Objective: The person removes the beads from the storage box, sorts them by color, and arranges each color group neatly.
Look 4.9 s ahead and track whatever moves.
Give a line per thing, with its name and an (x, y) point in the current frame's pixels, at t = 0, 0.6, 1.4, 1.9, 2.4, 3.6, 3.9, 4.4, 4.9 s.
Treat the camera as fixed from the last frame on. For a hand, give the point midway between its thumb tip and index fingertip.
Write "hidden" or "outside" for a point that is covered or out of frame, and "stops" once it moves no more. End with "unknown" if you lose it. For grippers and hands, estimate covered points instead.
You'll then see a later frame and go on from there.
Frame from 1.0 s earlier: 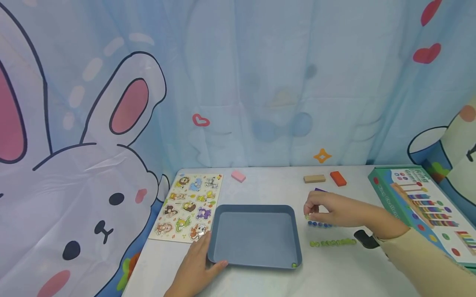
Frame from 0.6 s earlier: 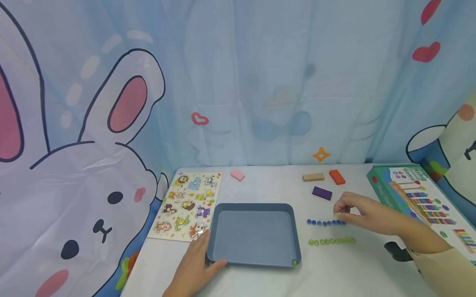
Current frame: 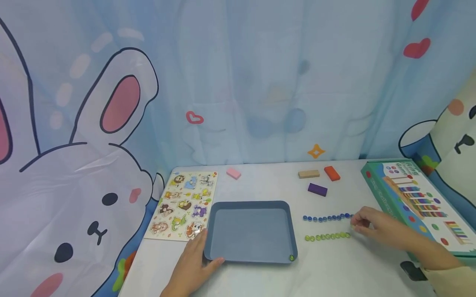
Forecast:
right hand: (358, 227) (359, 233) (349, 220) (310, 219) (285, 232) (279, 257) (274, 259) (270, 245) (276, 255)

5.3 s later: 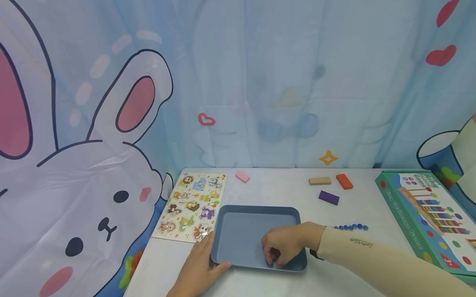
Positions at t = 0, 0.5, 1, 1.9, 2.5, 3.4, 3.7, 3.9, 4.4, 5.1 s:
green glass bead: hidden hidden hidden (284, 265) (282, 264) (284, 231) (297, 221) (309, 218) (345, 213) (383, 237)
right hand: (283, 267) (289, 265) (298, 269) (292, 267) (289, 266) (285, 233) (297, 223) (307, 219) (343, 216) (384, 238)

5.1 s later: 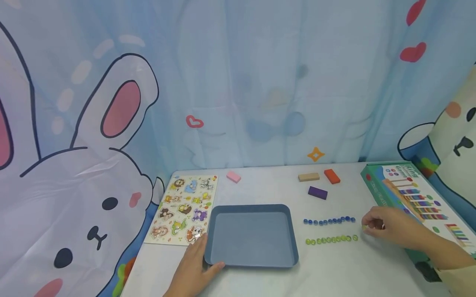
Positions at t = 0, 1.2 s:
green glass bead: (364, 227) (359, 238)
right hand: (370, 229) (364, 238)

